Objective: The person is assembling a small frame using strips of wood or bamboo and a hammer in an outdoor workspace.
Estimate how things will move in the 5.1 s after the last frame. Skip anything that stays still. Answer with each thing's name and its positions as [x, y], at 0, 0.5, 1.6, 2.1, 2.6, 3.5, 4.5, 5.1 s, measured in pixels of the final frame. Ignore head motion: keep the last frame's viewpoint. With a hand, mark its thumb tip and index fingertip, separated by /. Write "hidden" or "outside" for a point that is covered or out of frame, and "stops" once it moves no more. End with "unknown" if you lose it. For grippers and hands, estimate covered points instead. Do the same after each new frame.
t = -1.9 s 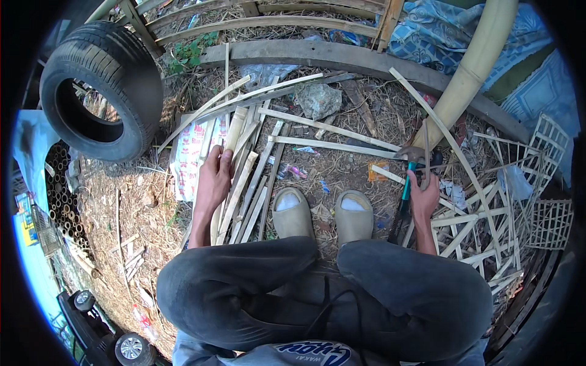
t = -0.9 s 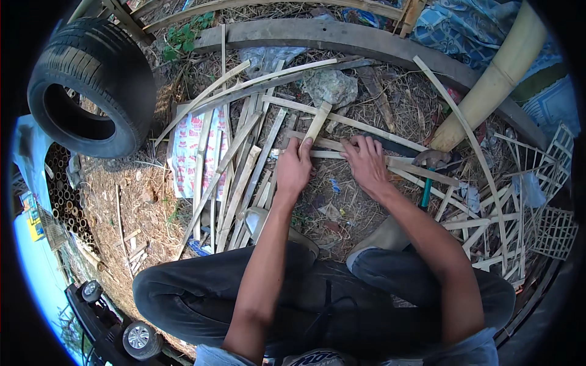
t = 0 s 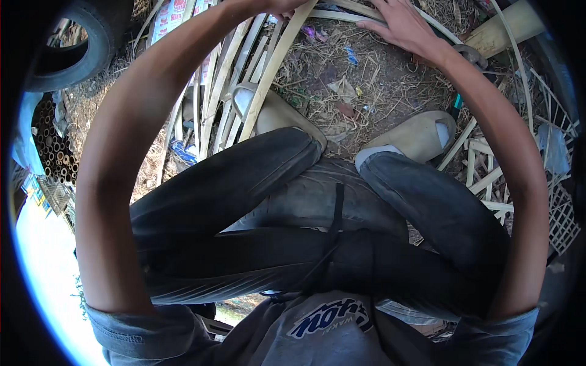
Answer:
wide pale bamboo strip: [275, 59] [252, 57] [223, 31] [312, 16] [307, 16] [306, 29] [322, 12] [242, 107]
brownish flat bamboo strip: [371, 14] outside [344, 22] [389, 47] [388, 51] [388, 66] [391, 66] [390, 60]
left hand: outside outside outside [305, 20]/[297, 36] [303, 19]/[291, 48] [303, 25]/[286, 19] [320, 20]/[304, 15] [337, 22]/[324, 16]
right hand: [359, 17]/outside [357, 4]/outside [369, 40]/[360, 18] [369, 42]/[359, 18] [371, 47]/[361, 19] [368, 54]/[364, 32] [365, 47]/[370, 36] [370, 47]/[378, 41]

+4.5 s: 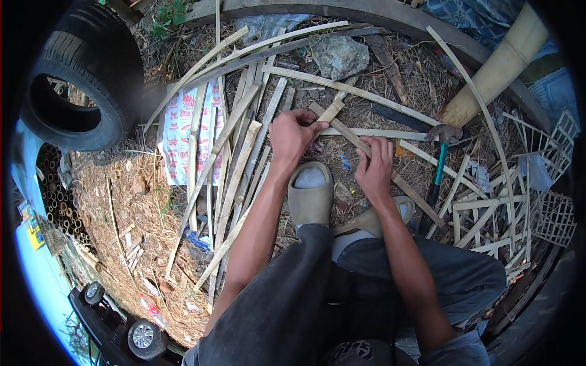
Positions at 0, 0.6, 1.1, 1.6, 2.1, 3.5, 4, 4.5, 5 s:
wide pale bamboo strip: [324, 119] [261, 208] [267, 199] [335, 118] [333, 115] [308, 105] [316, 112] [319, 116] [323, 119]
brownish flat bamboo strip: [383, 165] [382, 160] [385, 162] [372, 148] [366, 145] [382, 135] [386, 153] [387, 142] [391, 147]
left hand: [323, 128]/[309, 122] [337, 129]/[326, 123] [336, 129]/[325, 127] [337, 133]/[322, 124] [339, 123]/[320, 114] [305, 108]/[300, 119] [311, 117]/[306, 127] [316, 122]/[312, 136] [318, 125]/[316, 139]
right hand: [361, 150]/[364, 139] [365, 150]/[372, 143] [366, 147]/[373, 139] [368, 150]/[375, 143] [363, 148]/[370, 141] [356, 133]/[355, 105] [358, 146]/[354, 123] [362, 138]/[353, 117] [364, 141]/[356, 122]

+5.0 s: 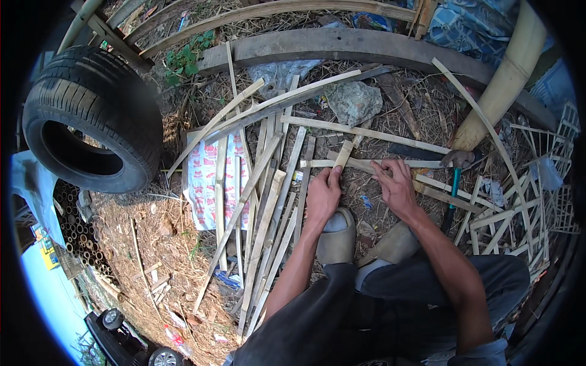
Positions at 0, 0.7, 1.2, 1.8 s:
left hand: [337, 168]/[336, 180] [333, 168]/[336, 179] [334, 167]/[336, 182] [340, 169]/[330, 163]

